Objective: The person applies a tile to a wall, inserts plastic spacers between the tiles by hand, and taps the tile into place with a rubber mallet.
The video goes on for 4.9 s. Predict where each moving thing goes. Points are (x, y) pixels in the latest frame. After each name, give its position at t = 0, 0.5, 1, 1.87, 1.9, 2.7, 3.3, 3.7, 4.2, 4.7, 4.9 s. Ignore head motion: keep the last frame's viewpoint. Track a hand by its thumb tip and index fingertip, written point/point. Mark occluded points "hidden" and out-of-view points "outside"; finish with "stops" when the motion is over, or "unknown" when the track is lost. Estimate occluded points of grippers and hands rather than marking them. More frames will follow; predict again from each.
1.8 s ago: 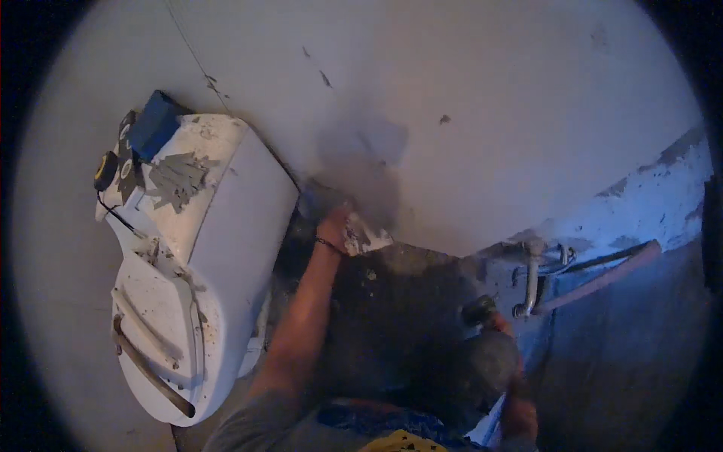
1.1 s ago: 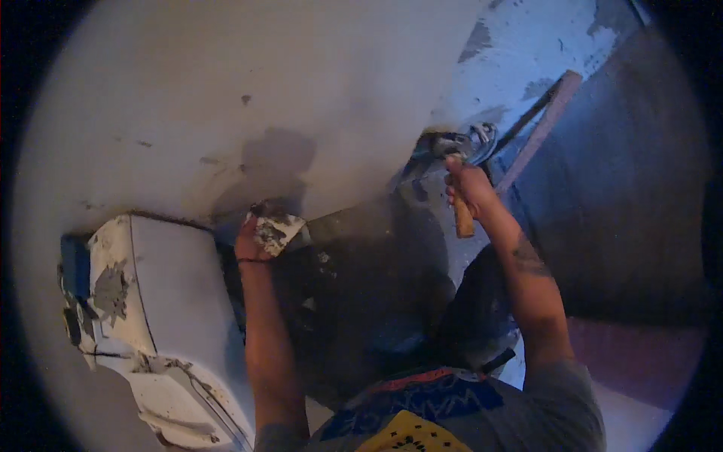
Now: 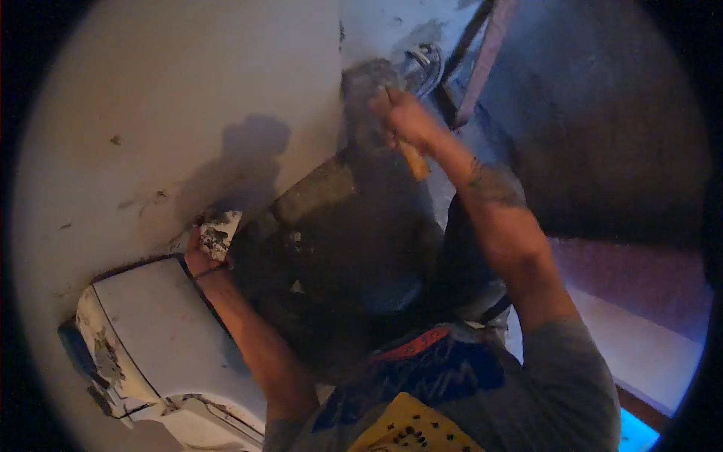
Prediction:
rubber mallet with wooden handle: (394, 128) (402, 130) (419, 122) (438, 117) (434, 119) (430, 119) (472, 156) (472, 156) (472, 156) hidden hidden
mortar-stained metal trowel: (219, 234) (215, 236) (212, 235) (204, 240) (205, 241) (201, 245) stops
right hand: (376, 97)/(381, 101) (379, 104)/(379, 100) (389, 100)/(387, 107) (390, 99)/(386, 105) (393, 97)/(388, 106) (396, 103)/(395, 112) (376, 123)/(383, 105) (352, 68)/(373, 51) (383, 132)/(372, 116) (348, 102)/(343, 93) (347, 100)/(340, 89)

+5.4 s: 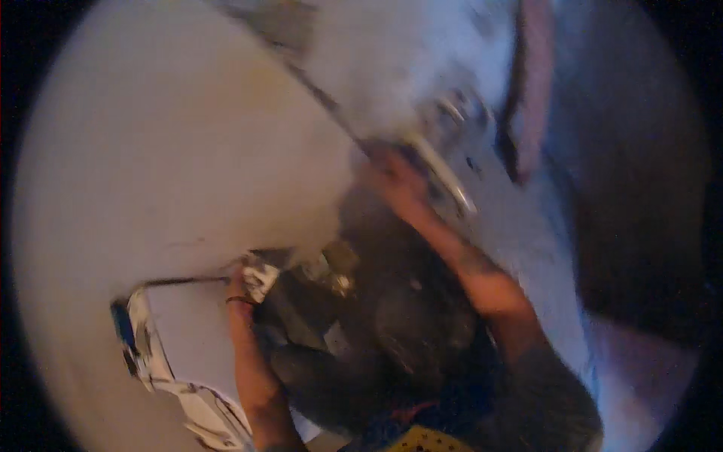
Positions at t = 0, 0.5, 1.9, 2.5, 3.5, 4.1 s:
mortar-stained metal trowel: (259, 278) (270, 263) (294, 240) (298, 236) (252, 275) (262, 265)
left hand: (242, 258)/(254, 257) (262, 243)/(269, 240) (293, 227)/(294, 223) (294, 228)/(295, 223) (245, 245)/(253, 236) (263, 239)/(267, 235)
right hand: (374, 166)/(377, 148) (338, 99)/(358, 97) (365, 126)/(378, 137) (360, 130)/(372, 141) (364, 133)/(392, 135) (178, 302)/(170, 284)

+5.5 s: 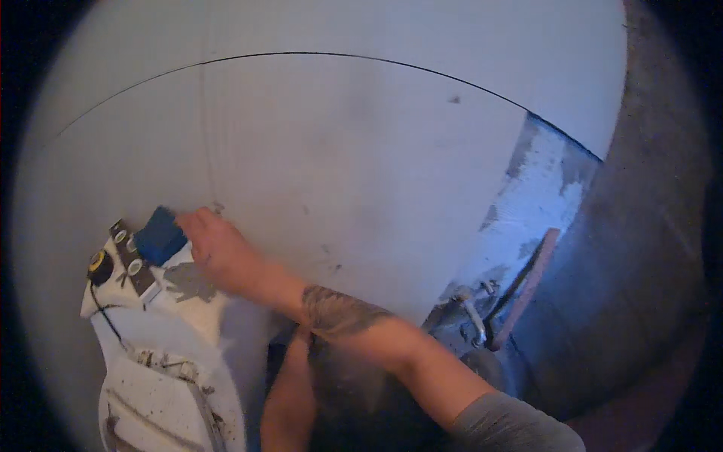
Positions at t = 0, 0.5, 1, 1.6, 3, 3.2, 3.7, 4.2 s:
mortar-stained metal trowel: hidden (354, 322) (354, 322) (354, 322) (354, 322) (354, 322) (354, 322) (331, 325)
gray plastic spacer strip: hidden (366, 274) (381, 280) (361, 295) (369, 296) (373, 295) (375, 290) (379, 309)
gray plastic spacer strip: hidden hidden (376, 279) hidden (176, 405) stops
left hand: (324, 300)/(320, 299) (329, 285)/(326, 283) (370, 277)/(368, 275) (278, 301)/(274, 293) (359, 300)/(358, 292) (360, 295)/(357, 289) (366, 298)/(351, 279) (321, 313)/(325, 310)
right hand: (202, 241)/(187, 220) (371, 279)/(369, 264) (389, 281)/(386, 271) (358, 295)/(356, 289) (371, 297)/(370, 295) (370, 295)/(368, 292) (369, 290)/(368, 288) (377, 302)/(380, 304)

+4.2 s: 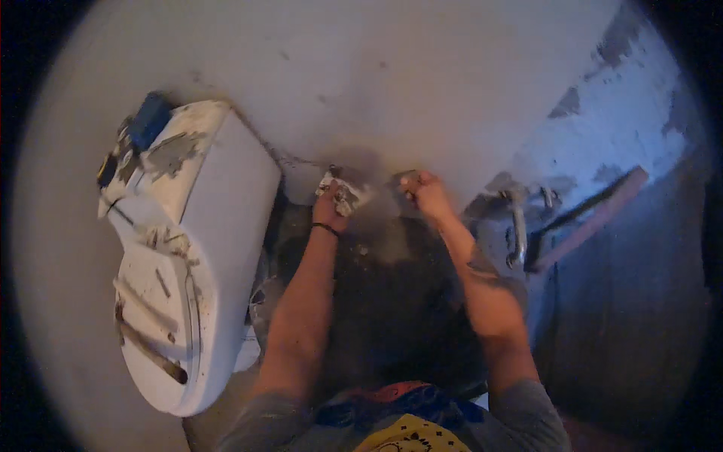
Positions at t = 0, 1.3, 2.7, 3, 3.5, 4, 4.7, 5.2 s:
mortar-stained metal trowel: (341, 193) (355, 184) (360, 175) stops
gray plastic spacer strip: (406, 183) (432, 191) hidden hidden hidden (437, 184) stops
right hand: (405, 173)/(408, 177) (437, 178)/(433, 181) (436, 186)/(436, 192) (439, 183)/(439, 183) (439, 181)/(440, 179) (435, 192)/(436, 194) (451, 192)/(454, 195) (444, 181)/(445, 185)

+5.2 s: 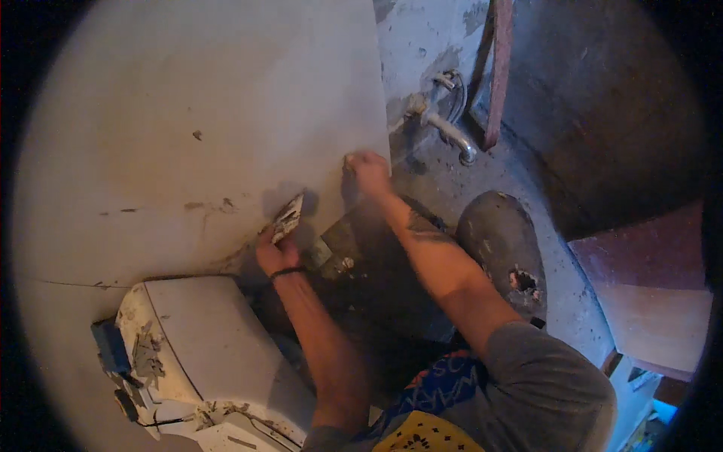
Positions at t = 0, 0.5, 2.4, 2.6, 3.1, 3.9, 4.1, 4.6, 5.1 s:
mortar-stained metal trowel: (286, 218) (287, 219) (275, 224) (276, 222) (281, 220) (281, 234) (277, 237) (378, 249) (401, 237)
gray plastic spacer strip: (347, 164) hidden (383, 133) (386, 134) (382, 136) (385, 125) (386, 122) stops
left hand: (273, 225)/(273, 218) (270, 227)/(272, 221) (259, 230)/(259, 220) (261, 230)/(258, 221) (260, 228)/(260, 218) (269, 240)/(276, 235) (269, 245)/(278, 245) (360, 244)/(357, 245) (371, 231)/(364, 229)
right hand: (350, 154)/(355, 155) (345, 157)/(350, 162) (384, 125)/(385, 125) (392, 122)/(392, 124) (385, 132)/(386, 133) (399, 118)/(406, 115) (392, 122)/(397, 120) (397, 121)/(398, 116) (399, 118)/(392, 106)

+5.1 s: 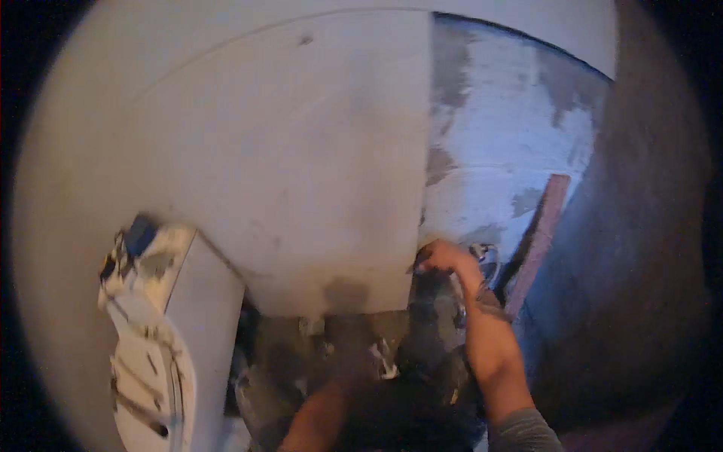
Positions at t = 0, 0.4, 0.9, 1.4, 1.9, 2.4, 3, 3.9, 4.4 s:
mortar-stained metal trowel: (383, 359) (313, 316) (297, 327) (312, 314) (300, 311) (294, 298) (294, 298) (294, 298) (281, 299)
gray plastic spacer strip: (418, 263) (376, 276) (217, 250) hidden hidden hidden hidden hidden hidden
gray plastic spacer strip: hidden hidden hidden (160, 252) (146, 229) (286, 267) (279, 268) (277, 263) (300, 262)
left hand: (363, 339)/(360, 335) (297, 306)/(295, 300) (286, 309)/(288, 308) (302, 297)/(302, 288) (290, 294)/(290, 287) (279, 274)/(287, 276) (276, 266)/(286, 267) (272, 283)/(274, 274) (267, 297)/(267, 292)
right hand: (423, 265)/(425, 254) (375, 282)/(375, 271) (221, 257)/(217, 243) (160, 247)/(164, 243) (156, 225)/(152, 218) (291, 262)/(291, 256) (283, 270)/(279, 264) (278, 260)/(282, 252) (296, 263)/(300, 261)

